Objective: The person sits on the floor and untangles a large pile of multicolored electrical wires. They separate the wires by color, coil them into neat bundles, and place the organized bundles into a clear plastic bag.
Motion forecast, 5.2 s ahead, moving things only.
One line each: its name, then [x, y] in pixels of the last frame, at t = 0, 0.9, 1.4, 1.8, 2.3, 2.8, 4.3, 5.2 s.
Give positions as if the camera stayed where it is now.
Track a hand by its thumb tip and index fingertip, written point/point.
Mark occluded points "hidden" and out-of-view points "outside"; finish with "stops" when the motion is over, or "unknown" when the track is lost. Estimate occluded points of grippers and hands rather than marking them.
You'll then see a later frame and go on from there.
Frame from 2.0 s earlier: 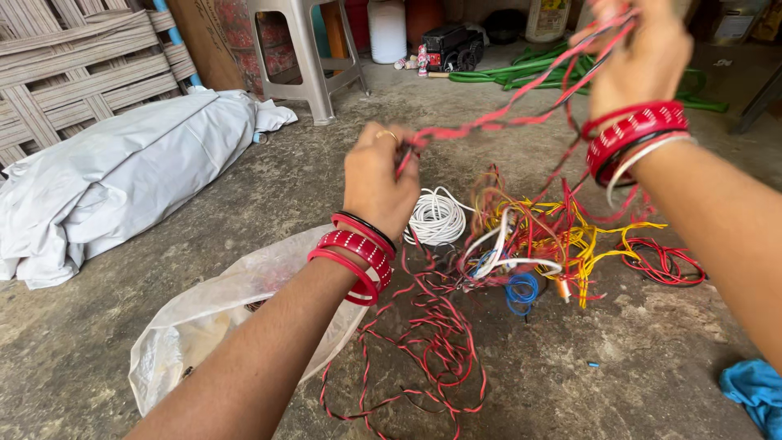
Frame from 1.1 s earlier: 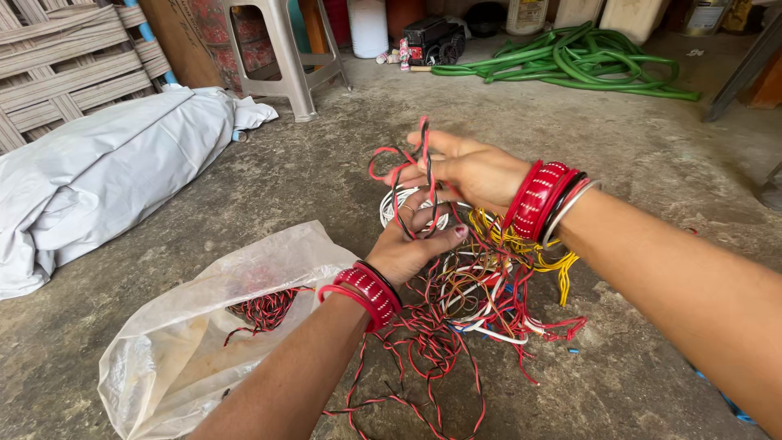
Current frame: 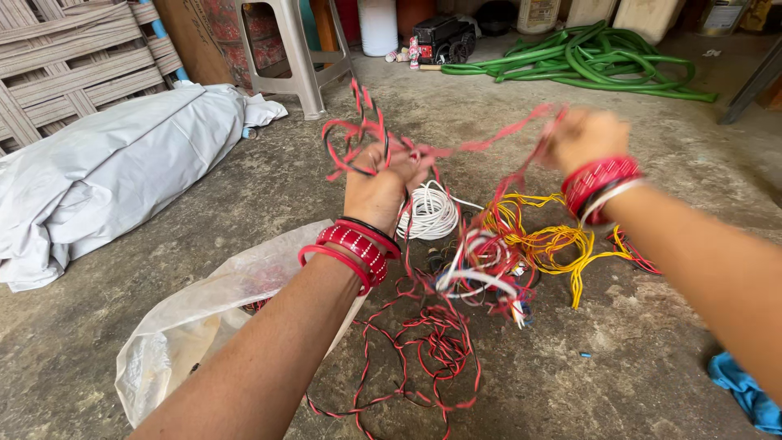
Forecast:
red and black twisted wire: [434, 318] [447, 328] [453, 348] [436, 338] [440, 339] [438, 143] outside [379, 13]
tangle of multicolored wires: [485, 269] [517, 299] [518, 308] [507, 308] [506, 318] [502, 311] stops
yellow wire: [546, 238] [546, 238] [546, 238] [524, 234] [579, 185] stops
left hand: [409, 157]/[407, 143] [466, 247]/[457, 219] [493, 277]/[485, 258] [400, 361]/[389, 357] [405, 340]/[403, 339] [430, 159]/[439, 153] outside [396, 27]/[385, 45]
right hand: [546, 131]/[555, 131] [555, 59]/[546, 73] [483, 113]/[475, 121] [545, 211]/[576, 200] [483, 297]/[456, 274] [475, 149]/[465, 153] [445, 81]/[440, 65] [409, 112]/[397, 102]

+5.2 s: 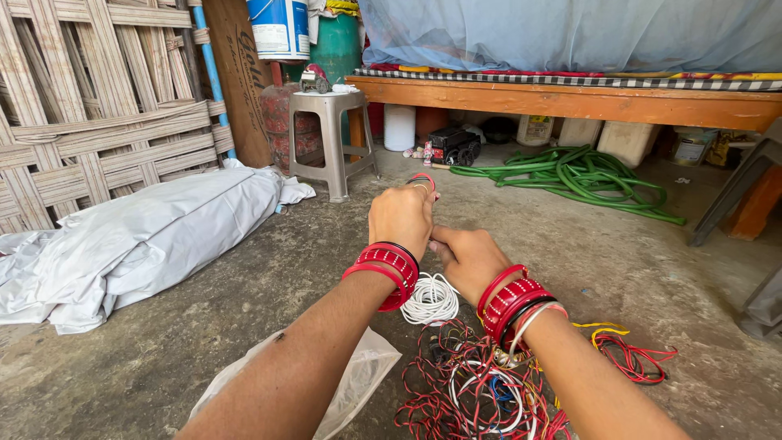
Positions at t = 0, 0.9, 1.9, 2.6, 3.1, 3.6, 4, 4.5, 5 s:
red and black twisted wire: [425, 186] [447, 234] [463, 208] [424, 225] [441, 241] [454, 239] [438, 224] [423, 242] [422, 272]
left hand: [435, 195]/[426, 203] [431, 234]/[438, 243] [465, 199]/[479, 200] [419, 227]/[421, 229] [438, 240]/[450, 254] [446, 221]/[452, 231] [423, 201]/[433, 201] [419, 226]/[427, 232] [414, 265]/[415, 273]
right hand: [438, 247]/[430, 238] [490, 236]/[473, 220] [462, 247]/[458, 241] [438, 257]/[433, 268] [459, 236]/[452, 230] [463, 219]/[441, 211] [452, 216]/[426, 239] [429, 278]/[415, 275] [442, 270]/[428, 261]

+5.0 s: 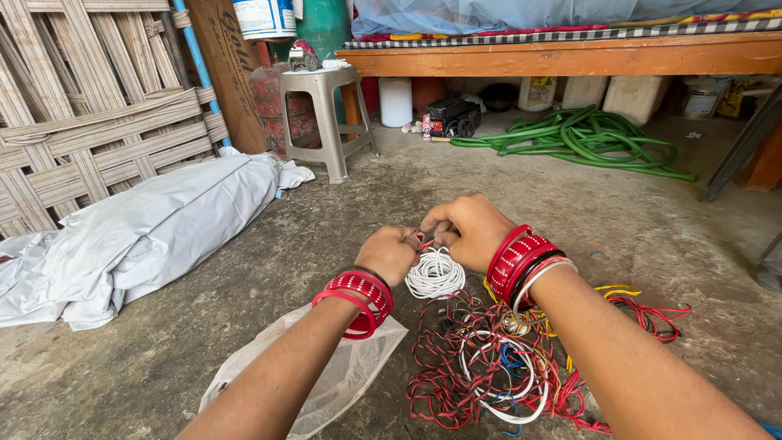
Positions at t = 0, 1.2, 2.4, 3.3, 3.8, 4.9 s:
red and black twisted wire: [423, 241] [437, 206] [437, 219] [446, 217] [429, 200] [437, 218]
left hand: [415, 234]/[416, 243] [425, 203]/[440, 210] [430, 219]/[436, 214] [439, 219]/[445, 217] [430, 201]/[430, 193] [441, 227]/[437, 215]
right hand: [442, 237]/[427, 228] [444, 205]/[428, 205] [442, 207]/[433, 195] [457, 196]/[441, 190] [446, 190]/[427, 194] [440, 213]/[428, 205]

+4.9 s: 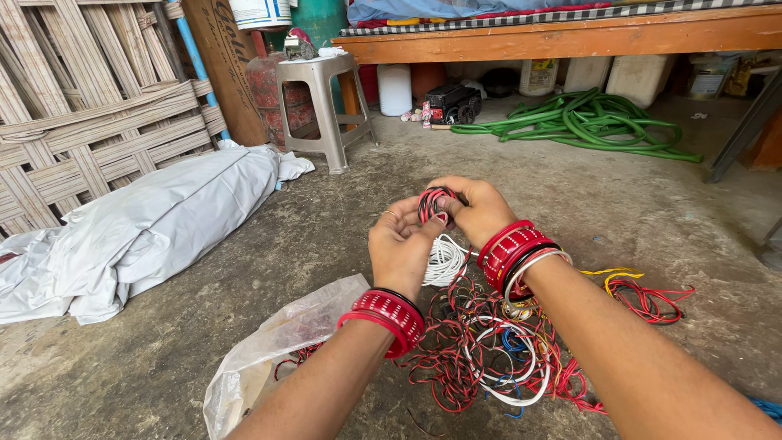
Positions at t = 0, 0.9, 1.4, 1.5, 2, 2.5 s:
red and black twisted wire: [435, 205] [426, 225] [426, 204] [417, 193] [381, 177] [408, 255]
left hand: [439, 214]/[435, 203] [421, 203]/[437, 212] [412, 180]/[424, 188] [405, 169]/[417, 174] [400, 181]/[395, 194] [400, 256]/[401, 274]
right hand: [438, 200]/[426, 193] [439, 214]/[417, 198] [432, 192]/[414, 180] [436, 186]/[414, 187] [399, 269]/[391, 267] [430, 247]/[423, 243]

